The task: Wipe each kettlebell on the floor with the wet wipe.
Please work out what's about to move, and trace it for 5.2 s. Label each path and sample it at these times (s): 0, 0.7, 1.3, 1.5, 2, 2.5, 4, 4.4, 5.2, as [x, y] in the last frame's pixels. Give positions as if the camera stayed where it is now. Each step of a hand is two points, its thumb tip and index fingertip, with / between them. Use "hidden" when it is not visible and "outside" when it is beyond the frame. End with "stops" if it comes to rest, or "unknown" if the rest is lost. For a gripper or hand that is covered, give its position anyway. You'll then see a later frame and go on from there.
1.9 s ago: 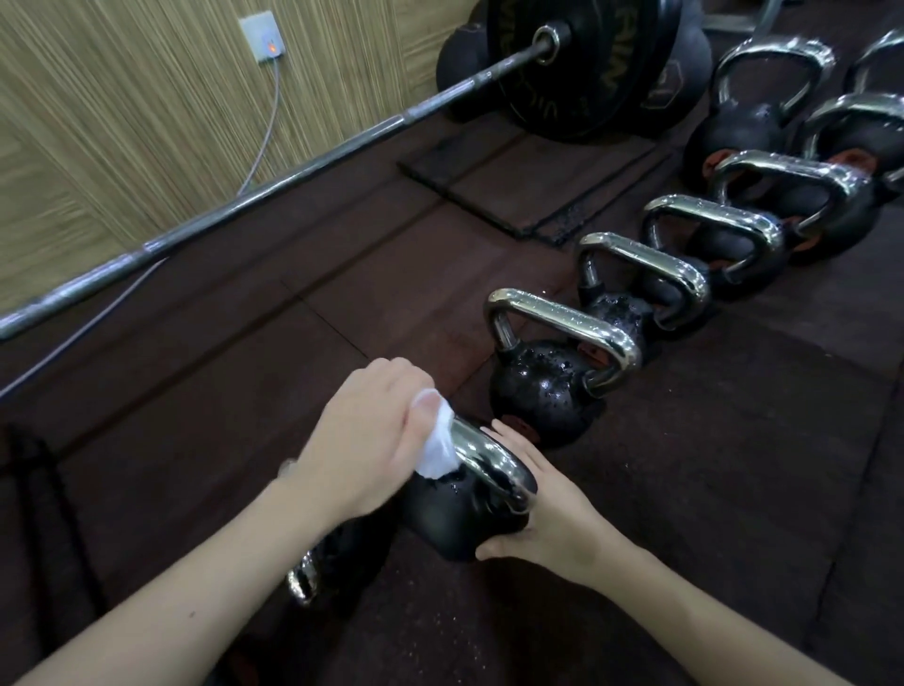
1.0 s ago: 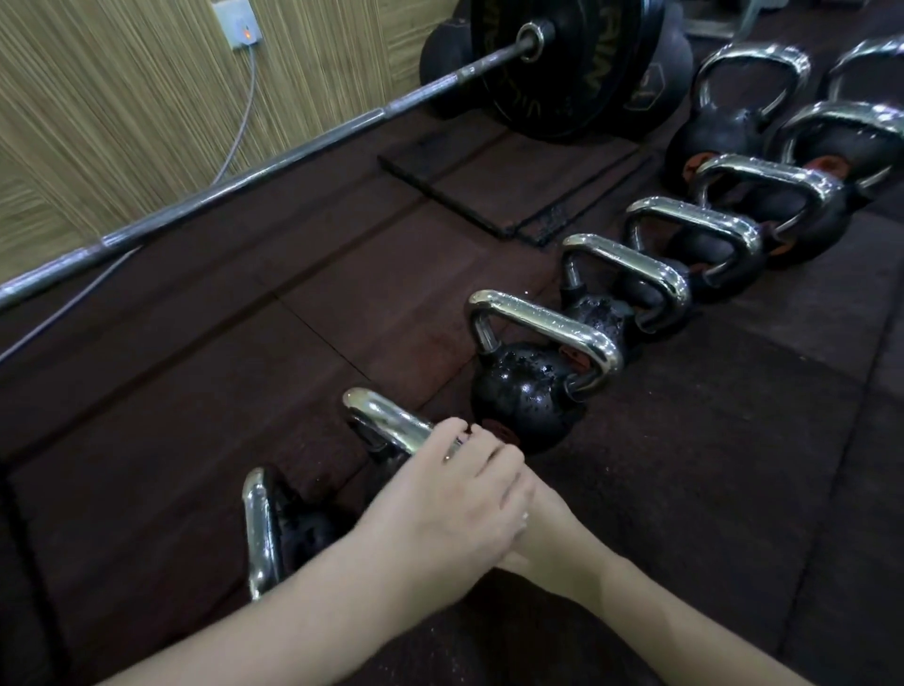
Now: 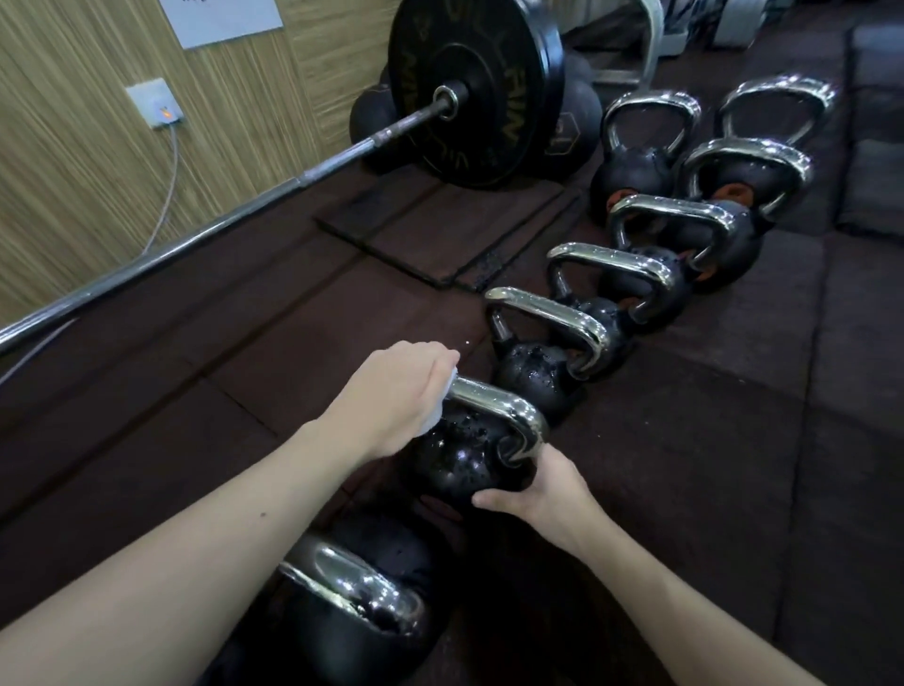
white wet wipe: [438, 403] [426, 402] [422, 398] [525, 423] [466, 419] [423, 403] [469, 259] [547, 312] [589, 329]
left hand: [447, 355]/[437, 383] [437, 346]/[414, 379] [426, 347]/[420, 386] [524, 396]/[505, 419] [466, 398]/[466, 397] [420, 367]/[417, 386] [471, 224]/[483, 257] [537, 297]/[529, 315] [602, 329]/[582, 344]
right hand: [474, 506]/[499, 445] [479, 501]/[498, 439] [472, 495]/[502, 419] [475, 502]/[498, 427] [475, 500]/[497, 434] [473, 498]/[500, 424] [572, 401]/[605, 349] [544, 401]/[568, 356] [552, 392]/[558, 375]

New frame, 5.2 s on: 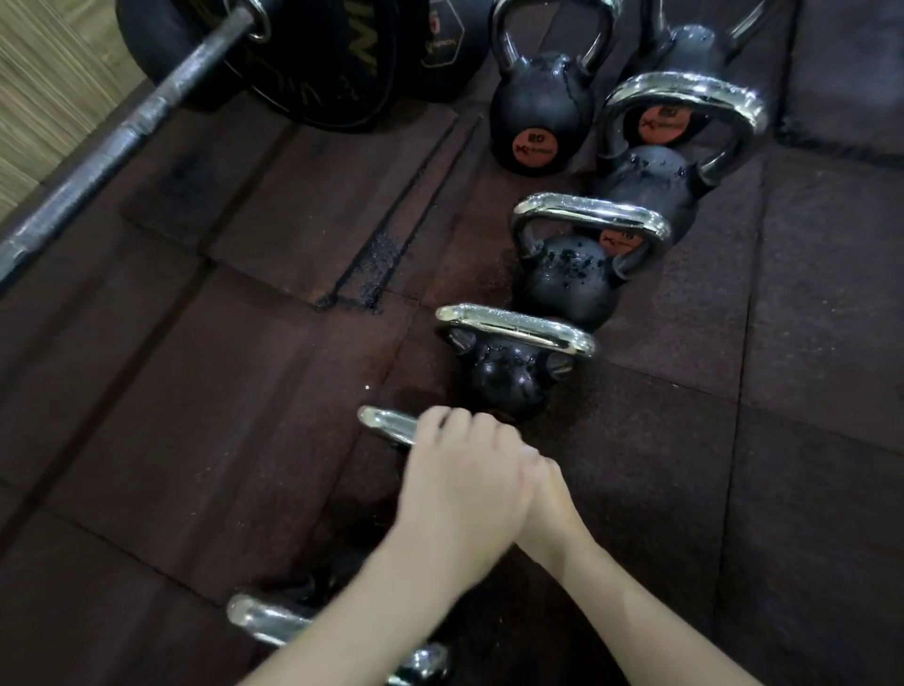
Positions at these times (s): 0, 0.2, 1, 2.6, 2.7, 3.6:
white wet wipe: [496, 463] [511, 471] [399, 436] [506, 465] [464, 466] [433, 392]
left hand: [513, 457]/[492, 463] [478, 440]/[459, 454] [405, 407]/[389, 425] [479, 436]/[473, 456] [441, 433]/[437, 448] [403, 339]/[431, 340]
right hand: [468, 490]/[474, 458] [461, 498]/[476, 438] [459, 508]/[482, 418] [483, 481]/[482, 431] [466, 500]/[479, 421] [541, 459]/[555, 396]

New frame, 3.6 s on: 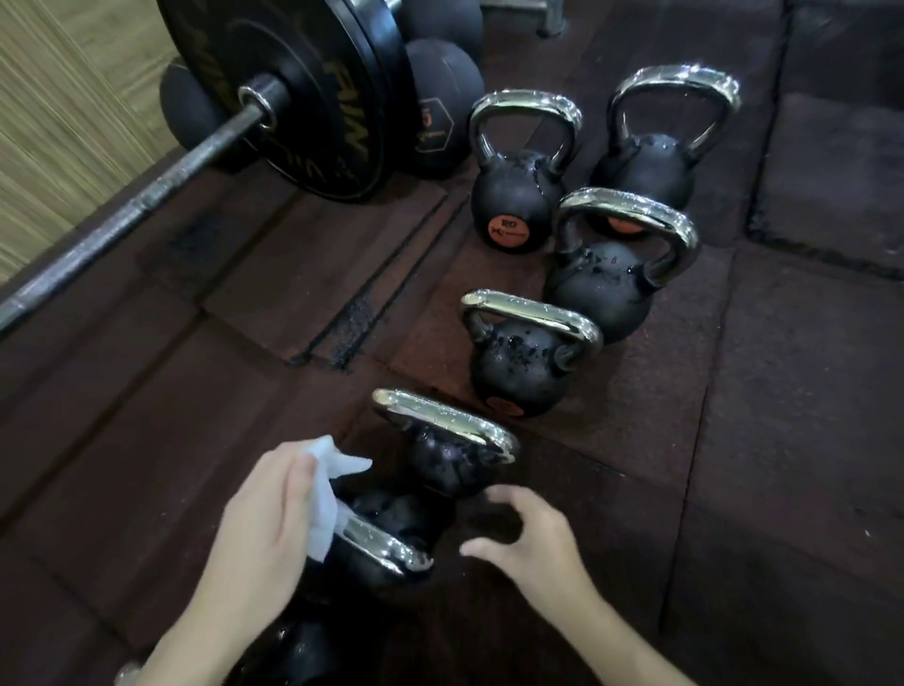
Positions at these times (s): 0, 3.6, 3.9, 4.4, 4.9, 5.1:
white wet wipe: [325, 489] [457, 424] [450, 418] [422, 409] [442, 284] [515, 277]
left hand: [298, 439]/[337, 436] [420, 421]/[433, 438] [447, 413]/[449, 426] [414, 393]/[432, 408] [419, 257]/[451, 295] [515, 268]/[529, 302]
right hand: [460, 549]/[488, 481] [452, 498]/[481, 419] [454, 498]/[482, 418] [460, 497]/[484, 417] [571, 397]/[600, 342] [539, 387]/[569, 318]

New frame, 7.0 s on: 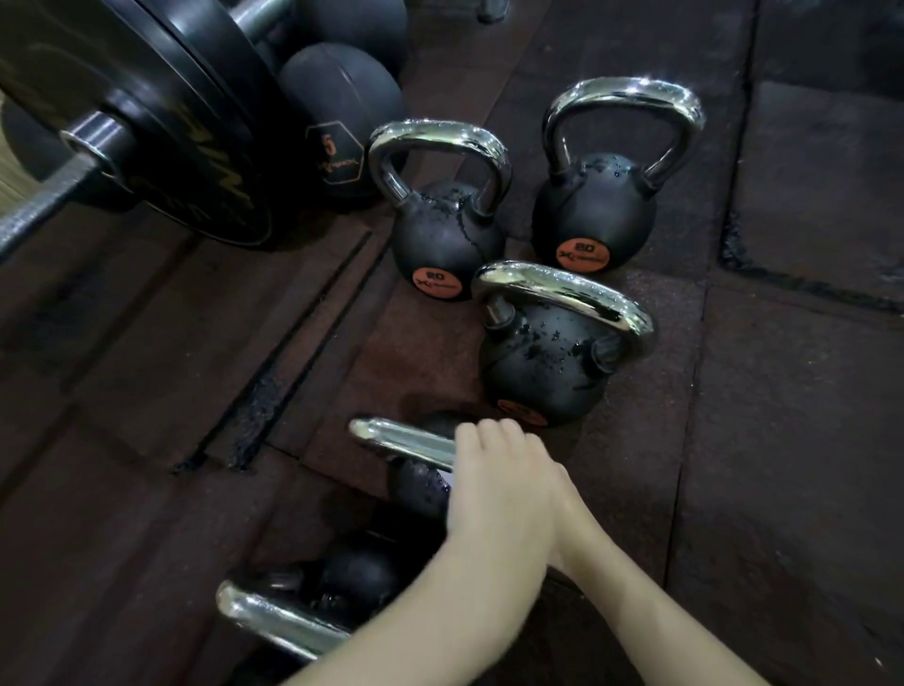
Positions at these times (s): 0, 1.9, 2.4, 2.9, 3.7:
white wet wipe: [448, 480] [545, 483] [567, 389] [589, 290] [558, 283]
left hand: [517, 503]/[496, 521] [517, 489]/[507, 464] unknown

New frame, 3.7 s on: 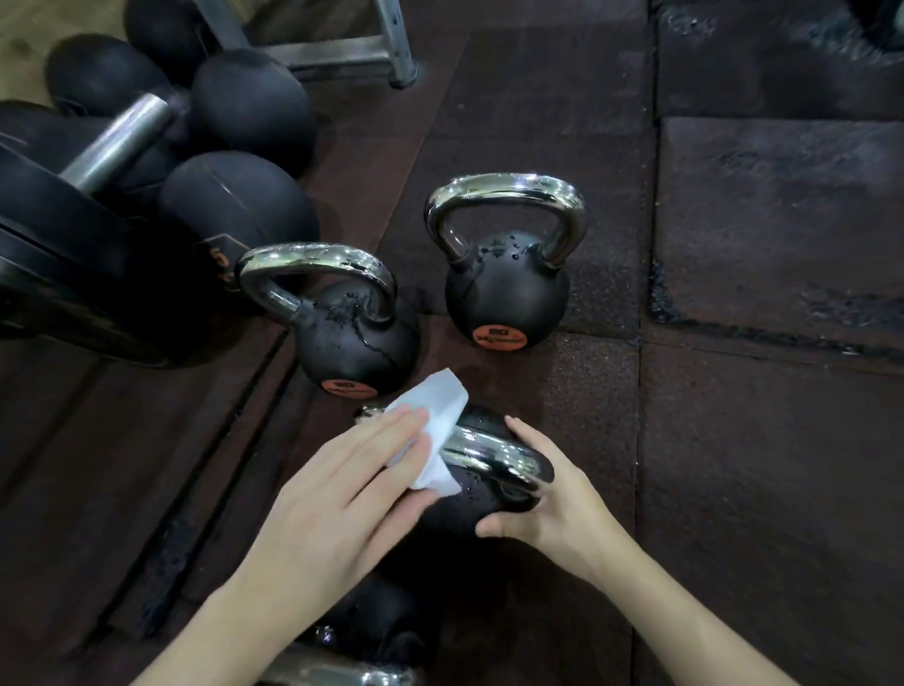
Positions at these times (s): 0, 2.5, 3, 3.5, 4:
white wet wipe: [432, 426] hidden hidden [170, 240] [282, 265]

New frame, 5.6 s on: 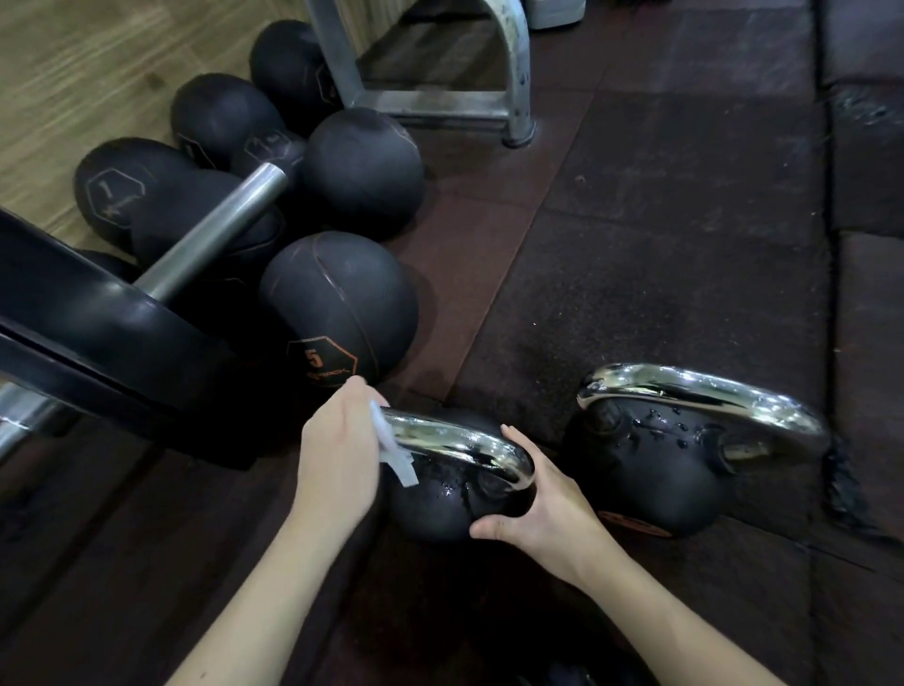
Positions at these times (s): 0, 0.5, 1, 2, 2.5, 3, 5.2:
white wet wipe: [390, 441] [519, 489] [518, 480] [516, 463] [599, 446] [703, 424] [683, 409]
left hand: [363, 397]/[379, 426] [473, 466]/[458, 477] [476, 455]/[472, 457] [512, 469]/[496, 447] unknown
right hand: [470, 542]/[504, 422] [467, 538]/[496, 433] [476, 523]/[497, 457] [475, 518]/[499, 435] [537, 556]/[558, 476] [690, 518]/[713, 422] [696, 508]/[713, 416]

